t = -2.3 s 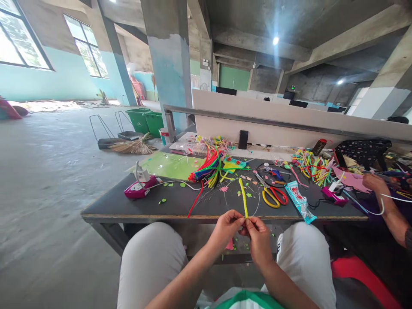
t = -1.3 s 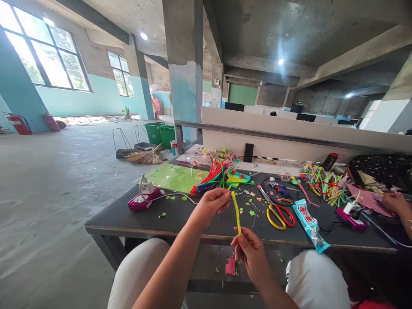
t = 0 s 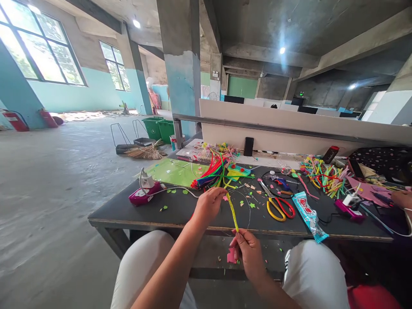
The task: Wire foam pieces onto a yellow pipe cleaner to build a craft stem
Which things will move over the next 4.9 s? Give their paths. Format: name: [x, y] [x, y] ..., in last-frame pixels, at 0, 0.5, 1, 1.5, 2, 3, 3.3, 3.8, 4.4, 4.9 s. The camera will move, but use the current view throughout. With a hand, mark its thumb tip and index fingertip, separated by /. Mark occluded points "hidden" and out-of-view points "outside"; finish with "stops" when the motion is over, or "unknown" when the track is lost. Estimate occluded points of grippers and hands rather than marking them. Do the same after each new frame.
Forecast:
yellow pipe cleaner with thin wire loops: [232, 211] [228, 218] [224, 221] [228, 216] [224, 218] [221, 215] [222, 212] [224, 212] [231, 215] [249, 194]
left hand: [225, 194]/[229, 193] [226, 197]/[226, 200] [223, 198]/[221, 203] [217, 190]/[222, 193] [220, 195]/[217, 201] [217, 192]/[214, 197] [217, 190]/[218, 193] [219, 192]/[222, 193] [228, 195]/[229, 196] [233, 186]/[235, 182]
right hand: [238, 232]/[231, 235] [233, 236]/[227, 238] [229, 241]/[223, 243] [232, 236]/[227, 237] [233, 236]/[227, 234] [229, 238]/[228, 242] [231, 237]/[229, 241] [231, 237]/[230, 239] [237, 232]/[233, 237] [251, 213]/[248, 215]

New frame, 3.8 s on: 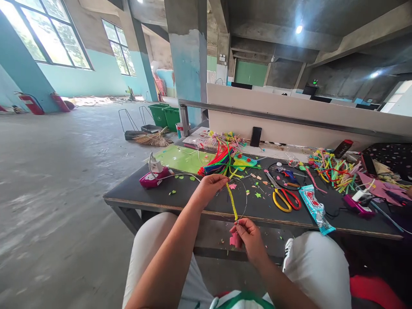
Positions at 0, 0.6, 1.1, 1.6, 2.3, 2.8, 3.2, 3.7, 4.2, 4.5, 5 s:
yellow pipe cleaner with thin wire loops: [232, 200] [240, 203] [259, 183] [266, 168] [267, 176] [261, 178] [262, 180] [260, 183] [261, 188] [262, 187] [234, 201]
left hand: [228, 180]/[230, 181] [237, 183]/[238, 184] [243, 175]/[245, 171] [263, 180]/[261, 181] [261, 195]/[261, 196] [251, 191]/[250, 194] [252, 193]/[251, 193] [248, 191]/[248, 191] [261, 208]/[264, 204] [259, 203]/[261, 200] [229, 182]/[233, 180]
right hand: [238, 223]/[237, 226] [245, 220]/[240, 224] [260, 202]/[257, 204] [263, 186]/[261, 186] [263, 196]/[262, 197] [260, 199]/[259, 200] [260, 200]/[259, 202] [256, 204]/[254, 207] [257, 208]/[254, 207] [259, 208]/[255, 209] [240, 219]/[239, 222]

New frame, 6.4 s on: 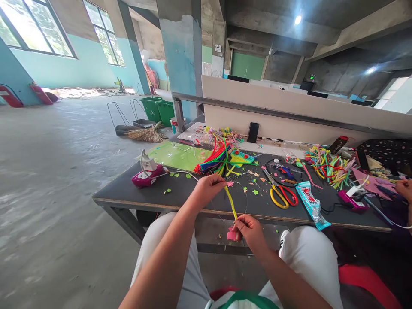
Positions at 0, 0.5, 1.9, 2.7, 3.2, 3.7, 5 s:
yellow pipe cleaner with thin wire loops: [231, 203] [230, 202] [255, 187] [252, 188] [253, 188] [259, 185] [267, 184]
left hand: [226, 183]/[223, 187] [224, 182]/[220, 188] [240, 182]/[242, 183] [236, 185]/[238, 185] [236, 185]/[237, 186] [248, 195]/[250, 193] [264, 206]/[262, 207]
right hand: [236, 220]/[235, 225] [236, 223]/[234, 228] [254, 207]/[252, 210] [254, 208]/[251, 211] [254, 208]/[251, 211] [258, 205]/[256, 207] [269, 203]/[266, 201]

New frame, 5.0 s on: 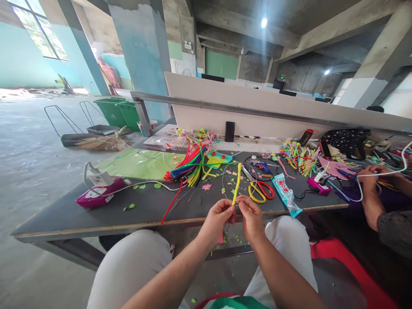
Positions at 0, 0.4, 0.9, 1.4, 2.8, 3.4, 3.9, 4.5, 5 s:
yellow pipe cleaner with thin wire loops: [238, 184] [237, 183] [239, 185] [224, 175] [188, 154] [213, 173] [222, 183] [224, 181] [236, 187]
teal snack wrapper: [286, 195] [286, 195] [286, 195] [282, 188] [288, 206] [279, 206] [242, 211] [247, 215] [255, 229]
left hand: [235, 207]/[234, 208] [234, 205]/[232, 210] [236, 207]/[233, 212] [224, 198]/[222, 202] [199, 182]/[196, 185] [227, 198]/[228, 196] [241, 208]/[239, 210] [236, 203]/[232, 207] [244, 209]/[237, 217]
right hand: [240, 203]/[238, 201] [240, 203]/[239, 200] [244, 201]/[245, 205] [285, 192]/[284, 188] [307, 207]/[303, 202] [300, 209]/[292, 202] [263, 212]/[255, 200] [266, 229]/[258, 222] [264, 237]/[260, 240]

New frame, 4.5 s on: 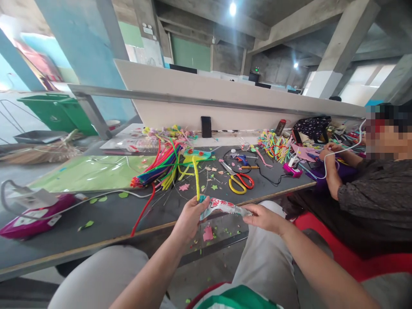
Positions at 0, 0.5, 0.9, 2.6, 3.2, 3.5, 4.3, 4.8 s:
yellow pipe cleaner with thin wire loops: [197, 179] [210, 183] [206, 180] [185, 175] [192, 177] [200, 173] [210, 166] [212, 173]
teal snack wrapper: [225, 208] [234, 220] [260, 212] hidden hidden hidden hidden hidden
left hand: [212, 198]/[209, 203] [219, 203]/[214, 212] [204, 197]/[211, 206] [182, 197]/[203, 204] [186, 196]/[211, 213] [196, 199]/[204, 200] [203, 190]/[205, 189] [205, 190]/[206, 192]
right hand: [242, 218]/[236, 213] [240, 226]/[239, 229] [259, 212]/[257, 214] [237, 265]/[229, 263] [202, 189]/[199, 180] [207, 182]/[206, 180] [210, 188]/[206, 185] [216, 195]/[213, 196]

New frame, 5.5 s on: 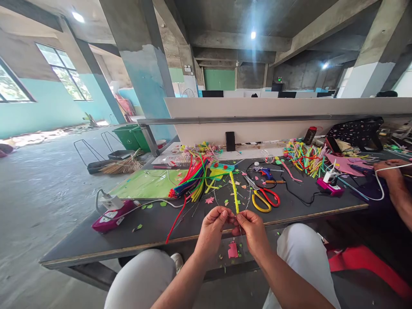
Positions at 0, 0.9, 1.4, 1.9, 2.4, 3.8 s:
yellow pipe cleaner with thin wire loops: [235, 192] [231, 195] [226, 196] [227, 196] [209, 194] [228, 192]
left hand: [227, 212]/[230, 214] [218, 210]/[223, 206] [211, 208]/[216, 203] [210, 207]/[214, 200] [214, 208]/[220, 204] [227, 216]/[227, 222]
right hand: [237, 214]/[235, 219] [234, 219]/[232, 224] [231, 215]/[229, 213] [233, 215]/[232, 213] [222, 218]/[218, 211] [237, 209]/[234, 210]

